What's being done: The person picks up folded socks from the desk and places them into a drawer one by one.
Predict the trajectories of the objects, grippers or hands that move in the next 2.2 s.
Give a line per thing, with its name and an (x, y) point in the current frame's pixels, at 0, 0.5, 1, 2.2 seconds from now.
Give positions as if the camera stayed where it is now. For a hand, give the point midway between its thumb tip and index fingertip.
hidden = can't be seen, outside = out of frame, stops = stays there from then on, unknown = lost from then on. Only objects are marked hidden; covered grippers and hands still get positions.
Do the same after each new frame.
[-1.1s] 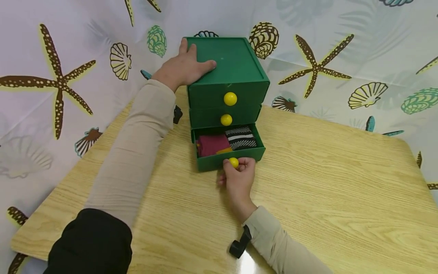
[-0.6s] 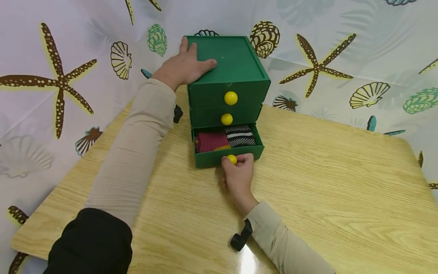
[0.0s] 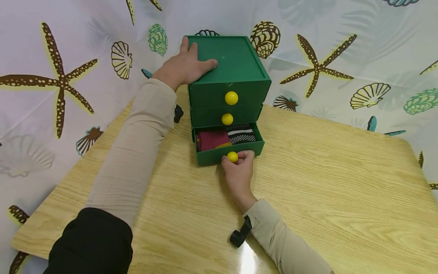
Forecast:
green drawer with yellow knob: (229, 149) (228, 146) (226, 137) (223, 133)
right hand: (218, 154) (216, 151) (214, 142) (211, 137)

